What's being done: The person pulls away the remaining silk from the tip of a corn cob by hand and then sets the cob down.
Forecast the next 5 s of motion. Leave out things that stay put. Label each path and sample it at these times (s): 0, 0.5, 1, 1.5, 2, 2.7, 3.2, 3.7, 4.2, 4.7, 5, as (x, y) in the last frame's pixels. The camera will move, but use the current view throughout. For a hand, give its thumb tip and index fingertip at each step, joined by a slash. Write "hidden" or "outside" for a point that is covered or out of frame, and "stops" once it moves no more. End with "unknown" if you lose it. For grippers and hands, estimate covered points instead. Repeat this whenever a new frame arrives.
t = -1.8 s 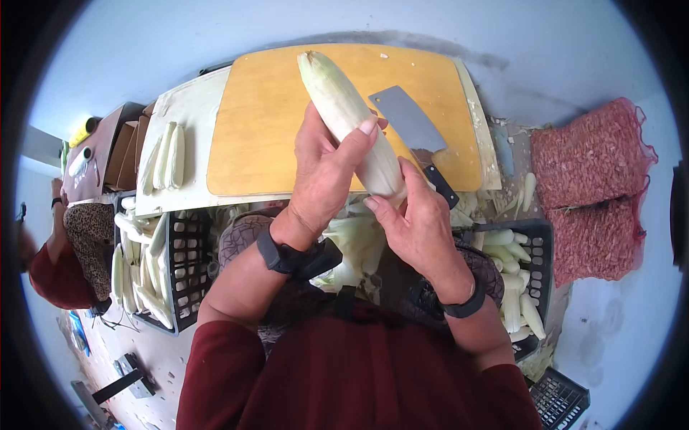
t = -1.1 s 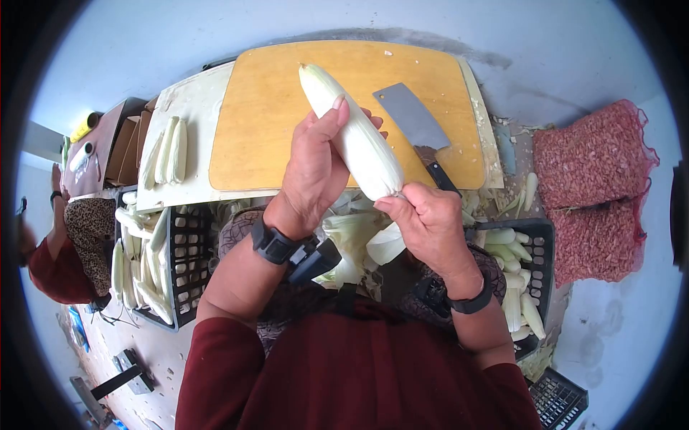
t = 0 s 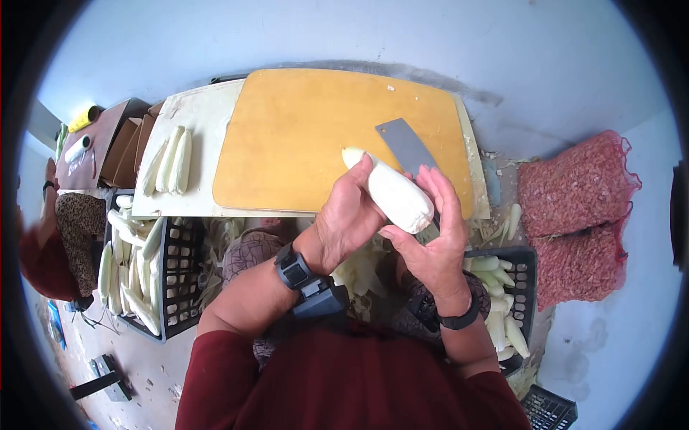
pale ear of corn in husk: (392, 192) (347, 171) (336, 157) (360, 192) (375, 144) (331, 167) (352, 187) (352, 179) (369, 185) (371, 188) (372, 190)
left hand: (358, 153)/(398, 165) (332, 147)/(354, 141) (256, 130)/(244, 100) (352, 224)/(355, 163) (309, 155)/(289, 138) (323, 177)/(327, 139) (351, 219)/(357, 160) (318, 170)/(309, 141) (304, 163)/(297, 136) (316, 174)/(309, 161) (315, 179)/(316, 173)
right hand: (384, 226)/(433, 169) (354, 226)/(388, 166) (367, 186)/(371, 154) (342, 205)/(352, 186) (419, 163)/(409, 147) (351, 221)/(357, 177) (335, 227)/(350, 180) (345, 217)/(372, 184) (352, 221)/(377, 186) (351, 233)/(376, 196) (349, 239)/(369, 203)

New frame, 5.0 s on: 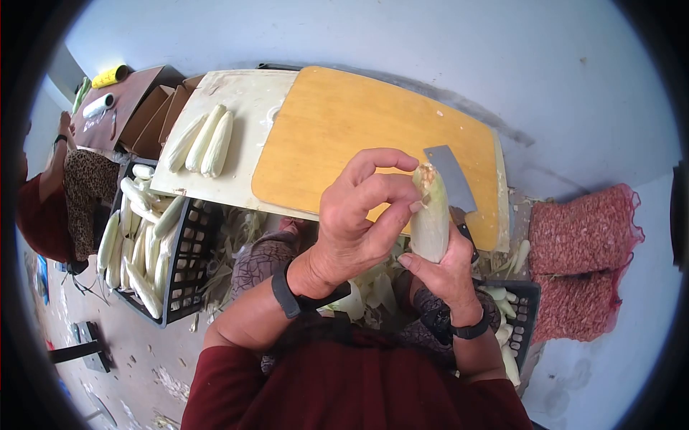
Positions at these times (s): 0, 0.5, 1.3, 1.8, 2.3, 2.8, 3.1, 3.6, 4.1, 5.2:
pale ear of corn in husk: (430, 214) (431, 217) (433, 219) (433, 220) (433, 222) (427, 225) (423, 227) (418, 228) stops
left hand: (404, 200)/(413, 197) (411, 214)/(423, 211) (410, 202)/(413, 173) (410, 205)/(421, 178) (412, 207)/(423, 191) (410, 200)/(413, 195) (409, 199)/(409, 198) (407, 191)/(404, 193) (409, 188)/(399, 191) (396, 171)/(392, 174)
right hand: (401, 257)/(423, 225) (403, 261)/(419, 232) (403, 262)/(424, 229) (405, 259)/(430, 227) (408, 261)/(432, 228) (404, 267)/(428, 233) (402, 271)/(426, 236) (399, 275)/(422, 241) stops

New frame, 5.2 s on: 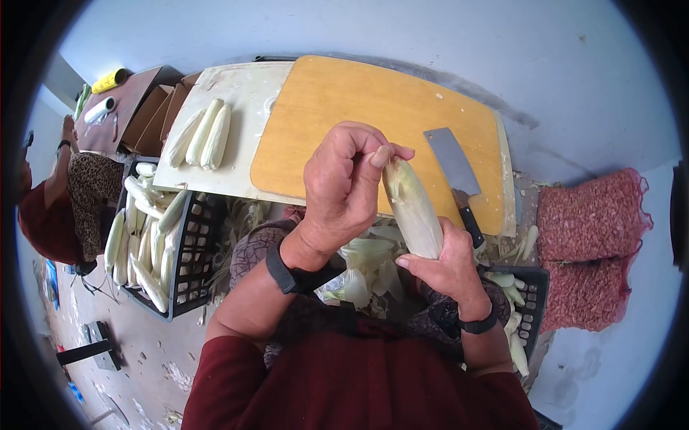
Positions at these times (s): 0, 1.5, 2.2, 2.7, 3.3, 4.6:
pale ear of corn in husk: (412, 209) (420, 212) (427, 208) (422, 212) (429, 208) hidden
tuft of corn silk: (390, 157) (319, 151) hidden hidden hidden hidden
left hand: (384, 148)/(381, 152) (318, 122)/(324, 135) (397, 191)/(383, 176) (331, 133)/(339, 153) (377, 208)/(362, 204) (385, 181)/(381, 175)
right hand: (402, 260)/(420, 228) (412, 264)/(430, 230) (418, 258)/(436, 227) stops

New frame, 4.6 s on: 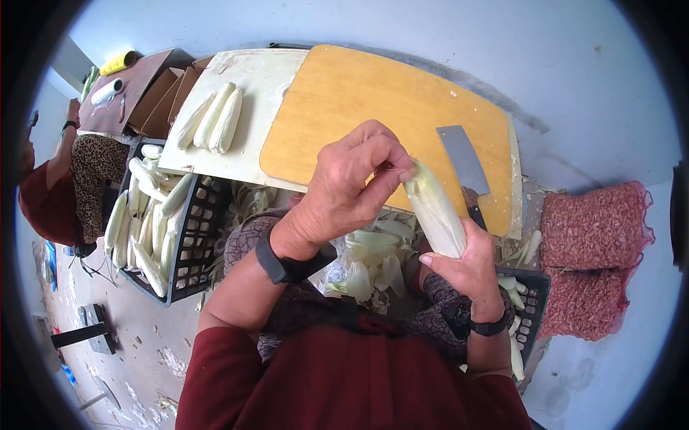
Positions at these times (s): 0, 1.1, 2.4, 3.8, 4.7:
thin strands of corn silk: hidden hidden (413, 162) (363, 139) hidden
left hand: (402, 173)/(399, 166) (401, 181)/(419, 159) (409, 175)/(405, 166) (336, 103)/(351, 111) (398, 182)/(402, 142)

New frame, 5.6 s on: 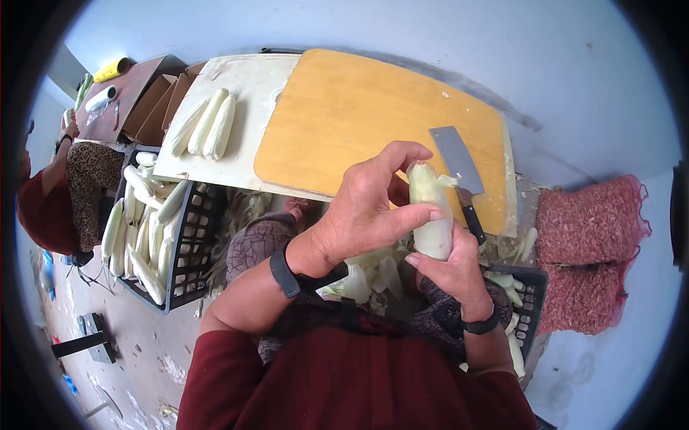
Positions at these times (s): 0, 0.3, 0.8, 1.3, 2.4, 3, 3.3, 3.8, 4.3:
left hand: (432, 209)/(422, 168) (415, 180)/(417, 155) (408, 180)/(410, 164) (410, 182)/(407, 155) (400, 190)/(408, 188) (402, 185)/(399, 161) (403, 190)/(402, 158) (404, 186)/(409, 167) (404, 187)/(406, 169)

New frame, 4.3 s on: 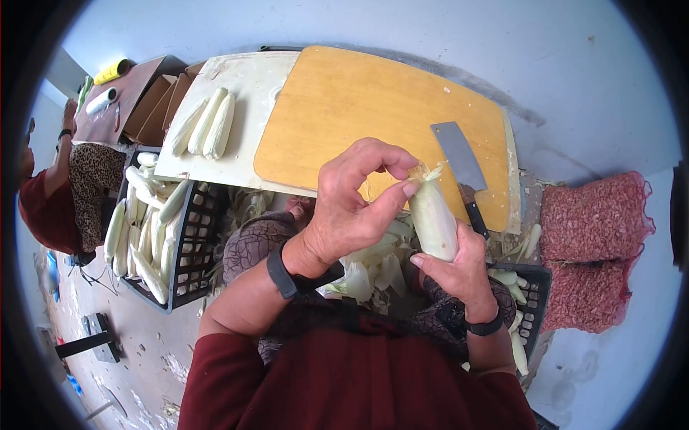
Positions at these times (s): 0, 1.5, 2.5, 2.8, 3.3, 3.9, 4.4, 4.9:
pale ear of corn in husk: (433, 213) (420, 215) (418, 214) (418, 213) (419, 215) (419, 217) (417, 222) (430, 215)
tuft of corn silk: hidden (402, 166) (393, 164) (391, 163) (388, 164) (379, 156) (308, 104) hidden
left hand: (404, 183)/(405, 165) (394, 163)/(387, 164) (383, 154)/(380, 155) (383, 152)/(377, 155) (380, 148)/(374, 150) (367, 133)/(360, 139) (271, 79)/(286, 90) (365, 188)/(370, 175)

